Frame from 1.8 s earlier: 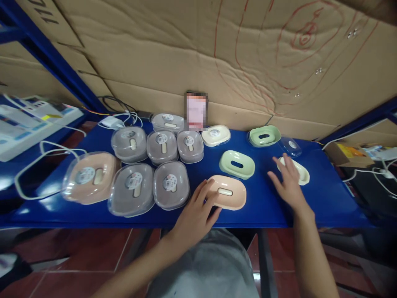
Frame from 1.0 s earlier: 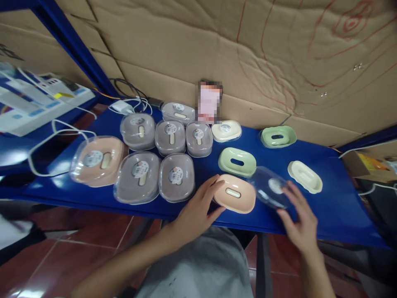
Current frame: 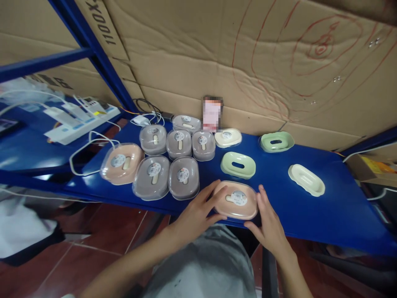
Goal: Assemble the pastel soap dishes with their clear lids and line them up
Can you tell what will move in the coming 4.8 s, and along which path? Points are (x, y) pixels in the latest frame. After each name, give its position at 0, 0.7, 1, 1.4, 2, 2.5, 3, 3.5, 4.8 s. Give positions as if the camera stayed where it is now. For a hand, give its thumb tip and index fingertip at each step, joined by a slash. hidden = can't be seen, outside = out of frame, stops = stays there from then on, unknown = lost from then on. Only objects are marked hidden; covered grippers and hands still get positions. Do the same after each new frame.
peach soap dish: (236, 201) (151, 145) stops
clear lid with sticker: (237, 199) (151, 140) stops
green slotted soap dish: (238, 165) (238, 165) (238, 165) (230, 184) (231, 186) (234, 184) (235, 185) (241, 179) (243, 168)
cream drip tray: (306, 180) (306, 180) (306, 180) (306, 180) (270, 173) (249, 175) (236, 196) (227, 187) (239, 177)
left hand: (223, 214)/(228, 188) (153, 160)/(129, 133) (205, 205)/(216, 193) (223, 201)/(232, 195) (224, 202)/(233, 198) (224, 201)/(234, 196) (223, 202)/(235, 197) (224, 197)/(231, 182) (224, 206)/(226, 203)
right hand: (246, 219)/(256, 194) (248, 210)/(248, 190) (242, 194)/(246, 173) (266, 187)/(268, 171) (269, 183)/(264, 173) (253, 202)/(265, 178) (248, 200)/(260, 175) (247, 198)/(246, 183) (249, 187)/(248, 175)

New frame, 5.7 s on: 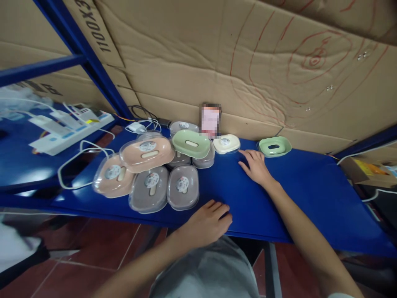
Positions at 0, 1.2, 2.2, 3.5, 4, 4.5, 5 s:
green slotted soap dish: (191, 143) (191, 143) (191, 143) (191, 143) (197, 146) (247, 187) (249, 191)
clear lid with sticker: (226, 143) (226, 143) (232, 159) (231, 190) (233, 203) (244, 193) (250, 188)
green slotted soap dish: (275, 147) (279, 152) (303, 160) stops
left hand: (227, 221)/(226, 221) (230, 218)/(230, 217) (229, 219)/(230, 217) (227, 211)/(233, 201) (228, 218)/(232, 210) (238, 211)/(240, 203) (244, 202)/(247, 194)
right hand: (240, 160)/(238, 148) (272, 153)/(271, 154) (237, 170)/(235, 163) (238, 168)/(229, 161) (208, 162)/(203, 151) (266, 204)/(263, 188) (257, 204)/(259, 189)

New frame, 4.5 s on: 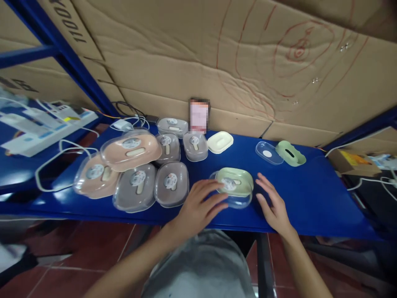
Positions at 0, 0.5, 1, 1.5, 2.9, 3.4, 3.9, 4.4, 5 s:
green slotted soap dish: (235, 182) (239, 186) (236, 187) (195, 144) (191, 140) stops
clear lid with sticker: (230, 188) (237, 183) (236, 183) (195, 139) (191, 134) stops
cream drip tray: (220, 142) (220, 142) (220, 142) (220, 142) (225, 192) (226, 197) (219, 202) hidden hidden
green slotted soap dish: (290, 153) (290, 153) (290, 153) (290, 153) (259, 187) (245, 180) (219, 192) (221, 194) (223, 195)
clear lid with sticker: (269, 152) (269, 152) (269, 152) (269, 152) (269, 152) (269, 152) (269, 152) (265, 156) (247, 176)
left hand: (226, 206)/(228, 198) (234, 198)/(236, 189) (228, 203)/(238, 197) (219, 218)/(223, 209) (210, 207)/(216, 202) (214, 208)/(218, 195) (214, 207)/(220, 195) (215, 209)/(219, 198) (216, 211)/(219, 200)
right hand: (255, 198)/(253, 182) (248, 199)/(248, 184) (245, 199)/(246, 182) (205, 154)/(203, 139) (281, 185)/(271, 179) (246, 194)/(244, 180) (224, 213)/(217, 194) (267, 165)/(265, 167) (255, 192)/(258, 178)

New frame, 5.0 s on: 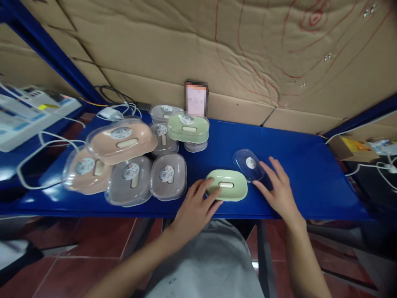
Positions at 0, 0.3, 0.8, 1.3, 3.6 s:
green slotted soap dish: (226, 185) (227, 185) (226, 183) (224, 184) (220, 169)
clear lid with sticker: (249, 165) (251, 166) (228, 179) (227, 180) (221, 166)
left hand: (219, 201)/(221, 190) (218, 200)/(222, 186) (218, 199)/(222, 182) (218, 199)/(221, 181) unknown
right hand: (257, 180)/(260, 166) (258, 183)/(258, 168) (237, 201)/(232, 184) (238, 201)/(227, 188) (227, 182)/(222, 163)

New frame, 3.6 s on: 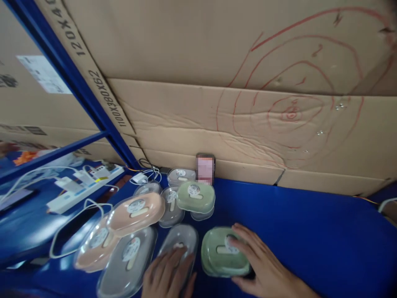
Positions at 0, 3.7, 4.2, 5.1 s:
green slotted soap dish: (196, 197) (196, 197) (194, 194) (204, 229)
clear lid with sticker: (195, 192) (195, 192) (194, 189) (232, 184)
green slotted soap dish: (226, 252) (220, 189) stops
clear lid with sticker: (228, 246) (258, 190) stops
grey slotted soap dish: hidden (235, 198) (244, 210) (244, 210)
right hand: (238, 273)/(229, 242) (244, 219)/(238, 210) (197, 206)/(194, 181) (209, 245)/(199, 237)

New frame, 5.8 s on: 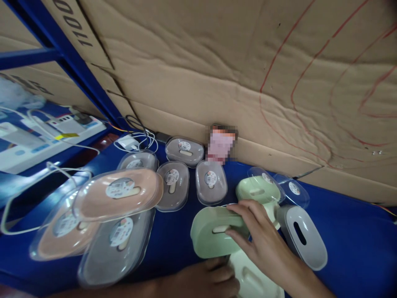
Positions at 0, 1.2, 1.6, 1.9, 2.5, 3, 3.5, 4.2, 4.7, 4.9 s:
green slotted soap dish: (220, 231) (218, 230) (246, 213) (275, 185) (254, 173) stops
cream drip tray: hidden (208, 204) (213, 218) (213, 218) (216, 216) (274, 184) (273, 171) stops
clear lid with sticker: (224, 228) (224, 228) (224, 228) (224, 228) (224, 228) (224, 229) (230, 232) (236, 236) (256, 249) (282, 254)
cream drip tray: (256, 277) (252, 279) (255, 274) (255, 274) (252, 283) (257, 280) (330, 277) stops
grey slotted soap dish: (117, 248) (117, 248) (117, 248) (117, 248) (117, 248) (117, 248) (117, 248) (163, 250) (201, 271) (221, 274)
clear lid with sticker: (120, 236) (120, 236) (120, 236) (120, 236) (120, 236) (120, 236) (120, 236) (167, 244) (204, 269) (227, 269)
left hand: outside/(232, 295) outside/(231, 294) outside/(230, 295) outside/(229, 295) (233, 297)/(231, 291) outside/(240, 293) (256, 285)/(263, 276) (167, 291)/(177, 283) (191, 293)/(204, 257) (214, 297)/(226, 263)
right hand: (231, 227)/(227, 208) (233, 225)/(226, 209) (256, 213)/(255, 192) (279, 186)/(286, 169) (221, 240)/(212, 227) (277, 209)/(269, 200) (257, 236)/(238, 220) (230, 295)/(222, 264) (262, 295)/(250, 278) (238, 297)/(229, 271)

